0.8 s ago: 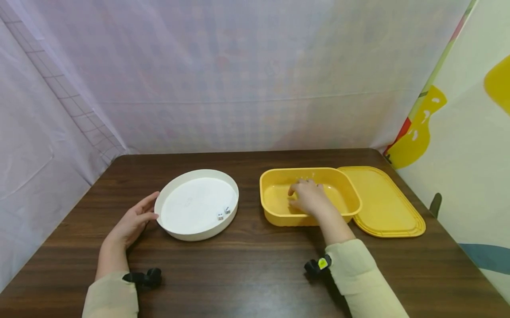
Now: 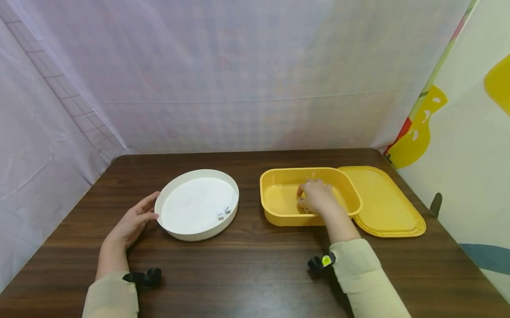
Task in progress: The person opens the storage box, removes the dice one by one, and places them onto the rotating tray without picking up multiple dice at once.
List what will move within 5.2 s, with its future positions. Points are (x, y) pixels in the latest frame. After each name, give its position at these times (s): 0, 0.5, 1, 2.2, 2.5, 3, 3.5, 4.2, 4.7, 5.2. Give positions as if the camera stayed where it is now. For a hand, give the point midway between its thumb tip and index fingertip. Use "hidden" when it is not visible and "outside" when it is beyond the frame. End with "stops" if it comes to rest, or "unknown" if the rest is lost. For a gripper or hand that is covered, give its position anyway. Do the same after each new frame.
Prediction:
small white die: hidden (301, 200) (298, 197) (259, 198) (241, 206) (222, 214) (213, 218) (206, 229) stops
right hand: (304, 199) (307, 201) (304, 197) (265, 198) (249, 205) (229, 214) (220, 218) (224, 211) (236, 207) (256, 204)

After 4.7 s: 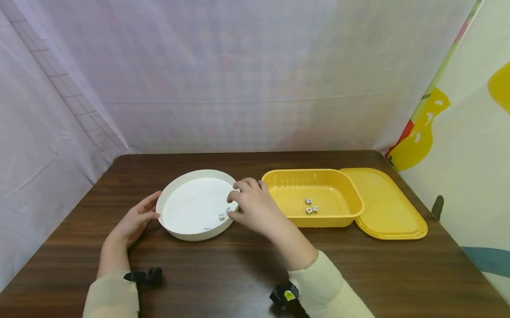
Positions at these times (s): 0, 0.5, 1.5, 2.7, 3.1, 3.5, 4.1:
right hand: (237, 207) (258, 204) (298, 188) (312, 198) (312, 201) stops

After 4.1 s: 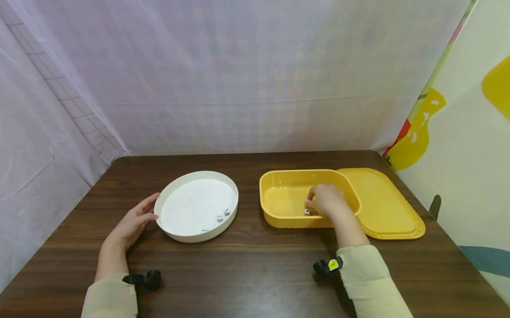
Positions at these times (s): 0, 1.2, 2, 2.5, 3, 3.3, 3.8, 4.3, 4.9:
small white die: (308, 202) (281, 201) (288, 209) (282, 209) (275, 210) (272, 210) (272, 200) (263, 192) (241, 192)
right hand: (313, 201) (287, 202) (290, 206) (280, 211) (281, 211) (279, 209) (279, 201) (270, 192) (250, 193)

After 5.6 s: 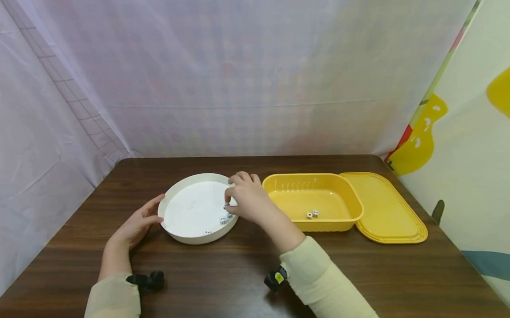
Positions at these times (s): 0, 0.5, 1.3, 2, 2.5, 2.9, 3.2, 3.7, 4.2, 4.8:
small white die: (226, 205) (214, 213) (212, 219) (210, 224) stops
right hand: (235, 205) (222, 214) (216, 218) (228, 213) (245, 211) (262, 207) (273, 206) (297, 201) (313, 203) (317, 208)

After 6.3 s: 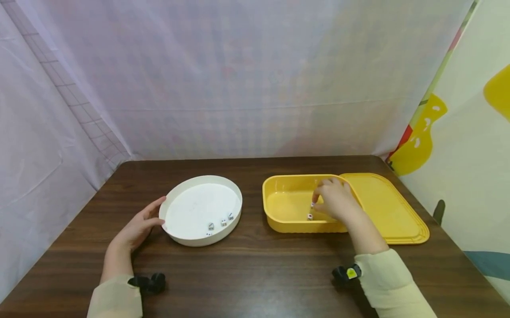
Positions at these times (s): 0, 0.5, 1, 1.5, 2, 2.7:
small white die: (312, 205) (305, 202) (291, 202) (270, 204) (250, 206) (228, 210)
right hand: (319, 205) (311, 202) (298, 202) (277, 205) (260, 206) (238, 210)

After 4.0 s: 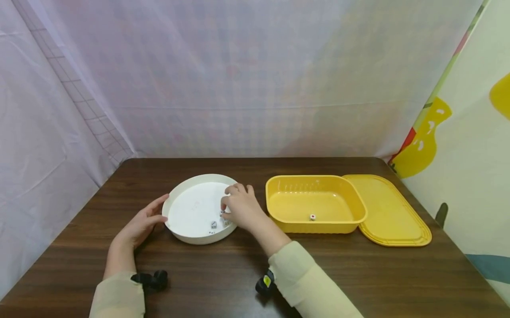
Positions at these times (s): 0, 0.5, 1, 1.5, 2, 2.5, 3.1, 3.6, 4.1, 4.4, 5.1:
right hand: (231, 212) (229, 212) (231, 211) (242, 210) (251, 209) (266, 209) (284, 205) (297, 203) (309, 203) (314, 208) (317, 213)

